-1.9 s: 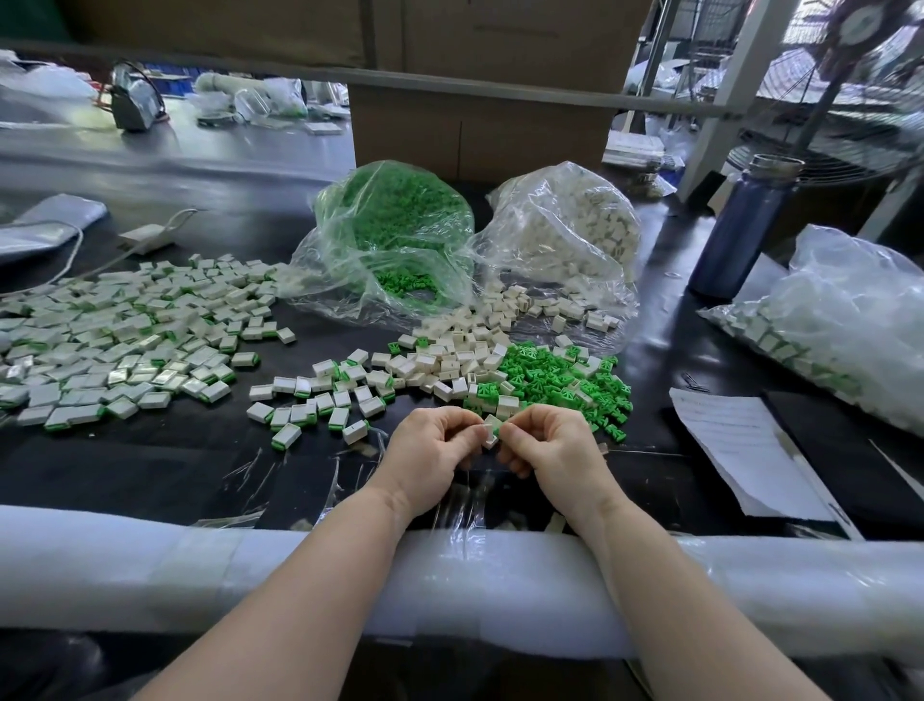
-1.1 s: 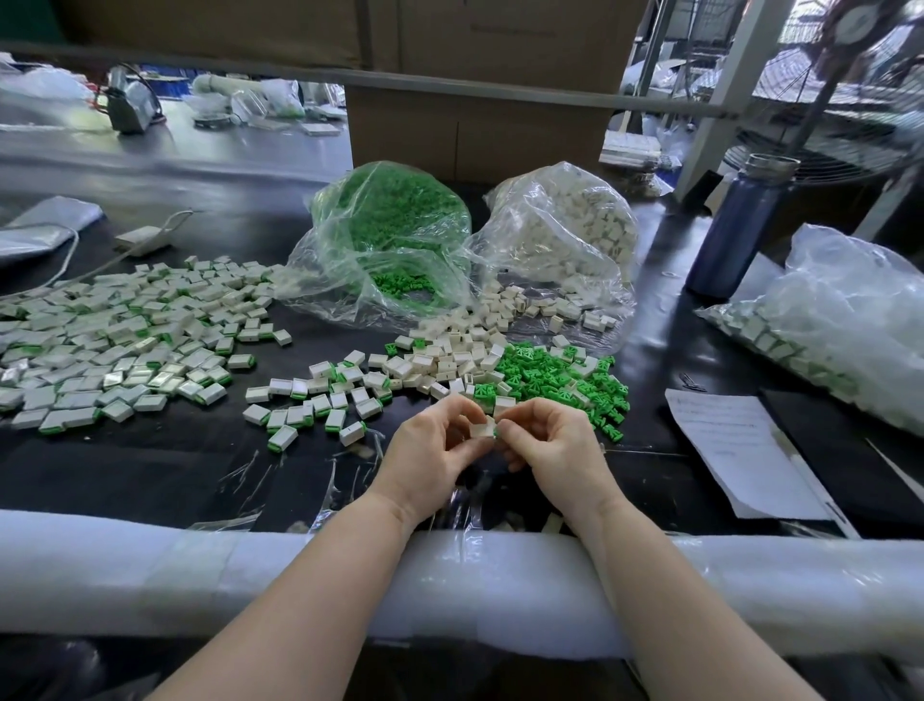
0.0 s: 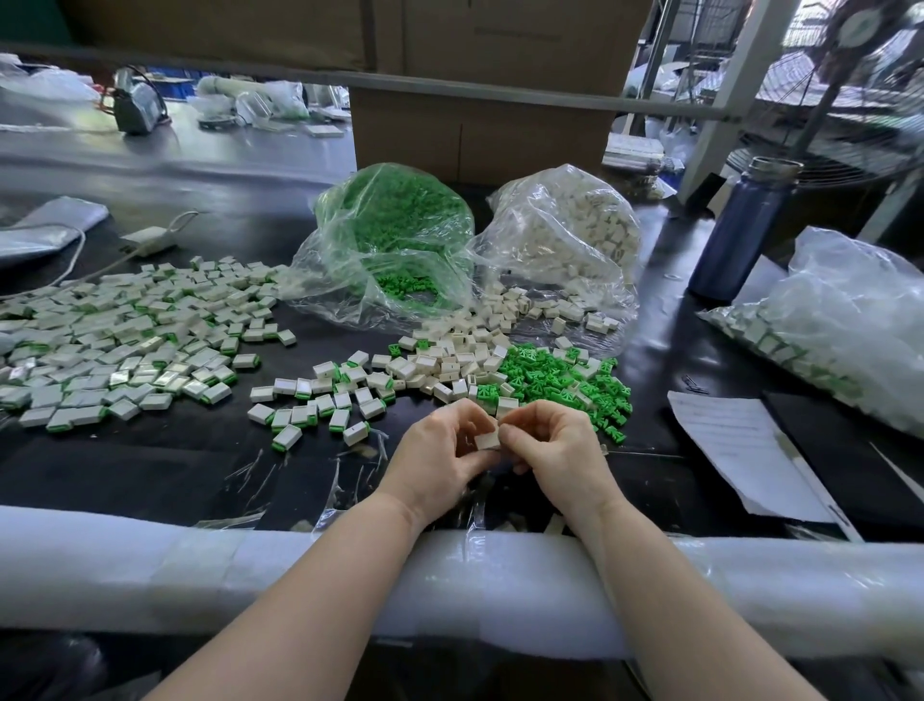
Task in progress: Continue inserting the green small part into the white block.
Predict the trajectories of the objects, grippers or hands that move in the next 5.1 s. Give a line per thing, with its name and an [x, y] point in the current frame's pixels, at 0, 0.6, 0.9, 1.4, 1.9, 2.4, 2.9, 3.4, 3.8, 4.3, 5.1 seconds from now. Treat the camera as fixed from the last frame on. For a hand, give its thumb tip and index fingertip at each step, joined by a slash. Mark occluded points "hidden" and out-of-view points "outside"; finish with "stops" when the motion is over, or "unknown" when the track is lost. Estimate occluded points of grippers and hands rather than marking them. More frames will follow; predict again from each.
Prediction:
left hand: [504, 449]/[495, 432] [490, 438]/[495, 435] [494, 441]/[502, 441] [491, 434]/[501, 432] [501, 437]/[508, 430] [498, 439]/[508, 433] [497, 446]/[510, 433] [497, 453]/[513, 446] stops
right hand: [497, 429]/[497, 428] [492, 432]/[497, 447] [490, 440]/[496, 453] [486, 431]/[498, 437] [486, 418]/[475, 443] [482, 424]/[475, 438] [483, 433]/[477, 437] [484, 436]/[473, 446] stops

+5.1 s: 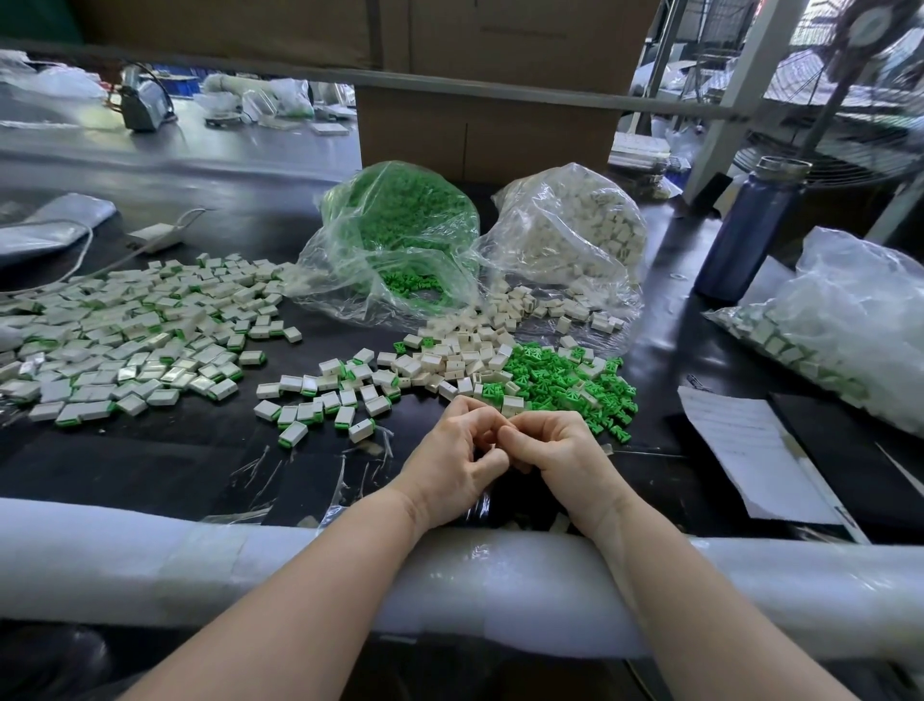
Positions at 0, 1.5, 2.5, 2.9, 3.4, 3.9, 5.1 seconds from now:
white block: hidden hidden [485, 418] [463, 411] [421, 416] [382, 420] [382, 420]
small green part: hidden hidden hidden [472, 413] [429, 420] [390, 427] [390, 427]
left hand: [502, 449]/[519, 445] [504, 450]/[519, 446] [507, 440]/[500, 413] [468, 412]/[485, 398] [391, 416]/[412, 401] [493, 430]/[496, 415] [497, 433]/[502, 424]
right hand: [494, 431]/[483, 444] [492, 435]/[484, 445] [501, 424]/[506, 427] [521, 409]/[524, 416] [544, 417]/[543, 419] [533, 420]/[541, 416] [505, 430]/[494, 424]

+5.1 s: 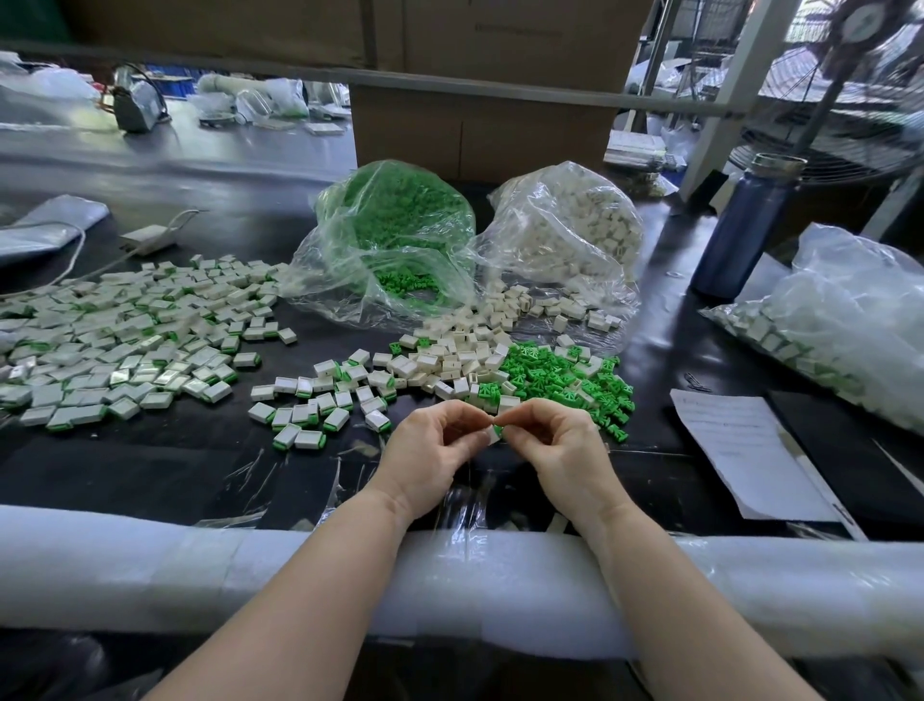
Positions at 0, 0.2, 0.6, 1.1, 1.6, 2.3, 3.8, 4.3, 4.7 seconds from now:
white block: [489, 432] [491, 434] [489, 435] [488, 435] [488, 432] [491, 451] [488, 445] stops
small green part: [498, 431] [498, 433] [499, 433] [501, 434] [497, 431] [499, 450] stops
left hand: [494, 433]/[499, 424] [490, 432]/[501, 426] [494, 450]/[504, 447] [498, 441]/[501, 426] [487, 426]/[499, 437] [492, 437]/[492, 448] [491, 436]/[493, 430] [494, 439]/[495, 437] [495, 444]/[498, 441]
right hand: [501, 430]/[490, 425] [497, 434]/[496, 422] [493, 451]/[499, 441] [496, 429]/[500, 425] [494, 425]/[499, 444] [497, 444]/[501, 456] [493, 437]/[495, 447] [495, 441]/[498, 451] [490, 448]/[496, 456]

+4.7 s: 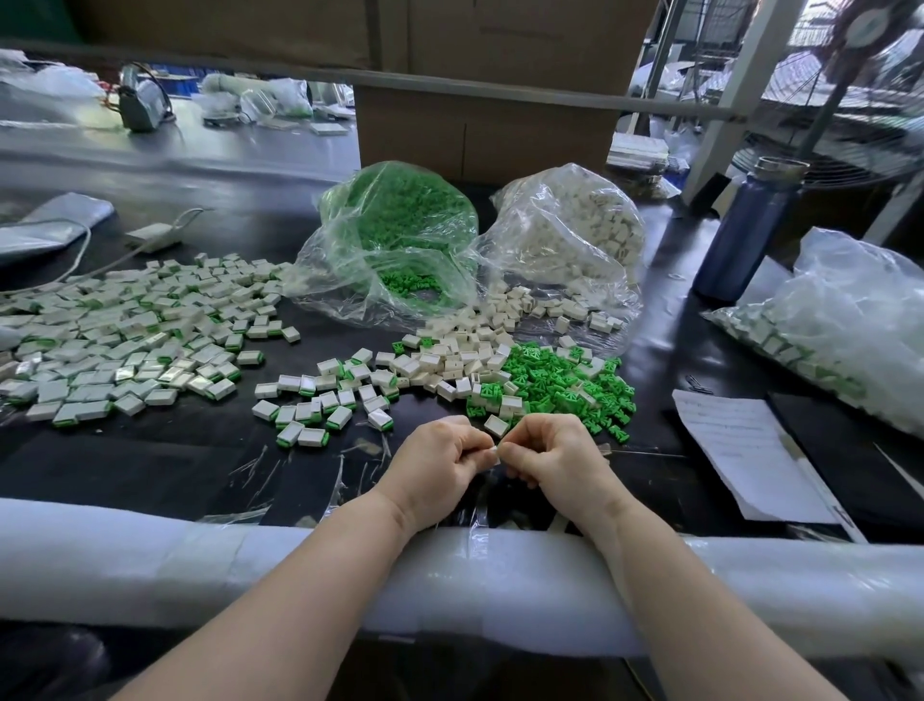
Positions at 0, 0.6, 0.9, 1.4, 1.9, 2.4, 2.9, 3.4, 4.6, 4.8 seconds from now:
left hand: [496, 444]/[499, 440] [491, 439]/[505, 438] [498, 433]/[506, 423] [508, 443]/[518, 431] [502, 452]/[515, 444] stops
right hand: [492, 447]/[497, 455] [492, 428]/[500, 436] [488, 416]/[475, 432] [487, 434]/[479, 436] [490, 439]/[476, 445] stops

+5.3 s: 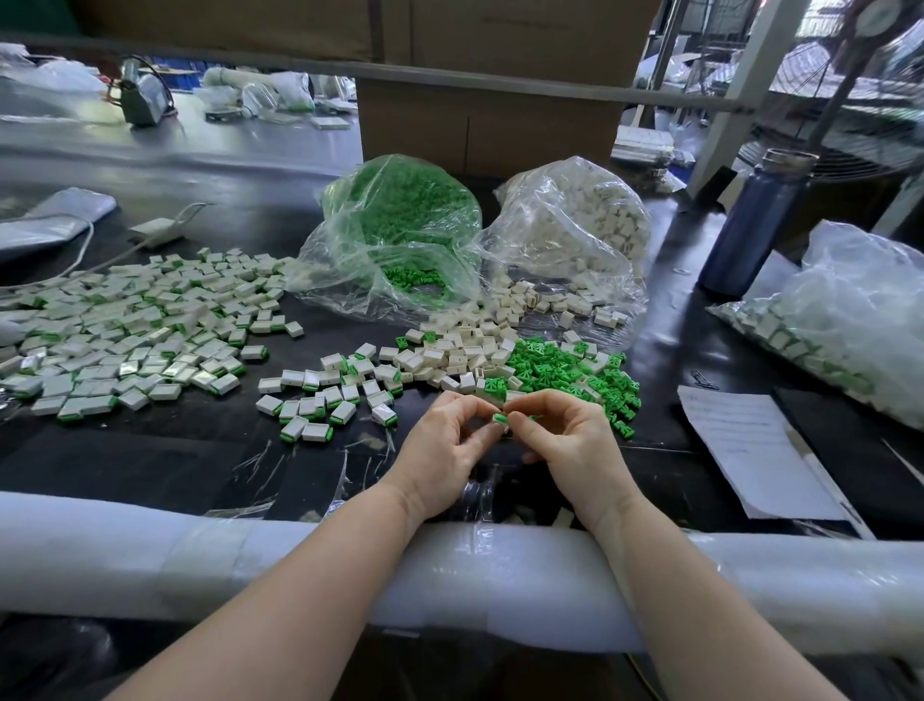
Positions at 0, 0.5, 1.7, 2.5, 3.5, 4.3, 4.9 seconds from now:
white block: [491, 418] [491, 423] [404, 411] stops
small green part: [500, 419] [500, 423] [417, 414] stops
white block: hidden hidden [504, 422] [491, 438] [496, 430] stops
left hand: [503, 421]/[506, 417] [502, 424]/[507, 418] [487, 426]/[513, 385] [495, 434]/[499, 428] [501, 430]/[507, 419] [503, 435]/[513, 421] [496, 428]/[503, 428]
right hand: [503, 416]/[501, 410] [502, 420]/[506, 422] [541, 419]/[522, 404] [539, 401]/[533, 400] [502, 427]/[502, 423] [499, 433]/[507, 427] [500, 427]/[505, 435]

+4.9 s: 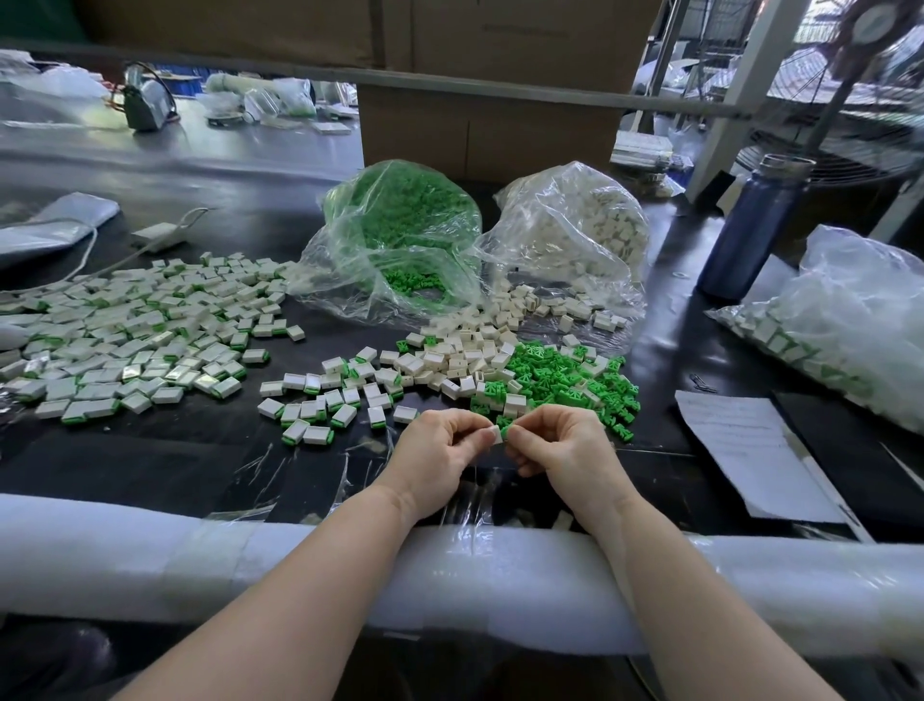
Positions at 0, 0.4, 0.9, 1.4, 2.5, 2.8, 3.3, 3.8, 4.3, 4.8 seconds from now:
white block: [497, 434] [499, 431] [488, 430] hidden hidden hidden hidden [490, 425] [491, 428] [440, 407]
small green part: [504, 432] [505, 425] [499, 431] hidden hidden hidden hidden [499, 425] [499, 428] [449, 405]
left hand: [496, 431]/[503, 431] [501, 431]/[506, 426] [495, 433]/[506, 428] [507, 448]/[518, 439] [508, 454]/[521, 449] [508, 450]/[517, 447] [511, 455]/[520, 451] [499, 427]/[502, 424] [505, 430]/[501, 427] [442, 403]/[444, 380]
right hand: [500, 430]/[504, 438] [500, 428]/[506, 434] [499, 416]/[496, 413] [491, 428]/[481, 443] [494, 433]/[486, 451] [492, 429]/[483, 444] [493, 433]/[487, 451] [502, 412]/[492, 418] [500, 425]/[503, 429] [528, 408]/[532, 416]

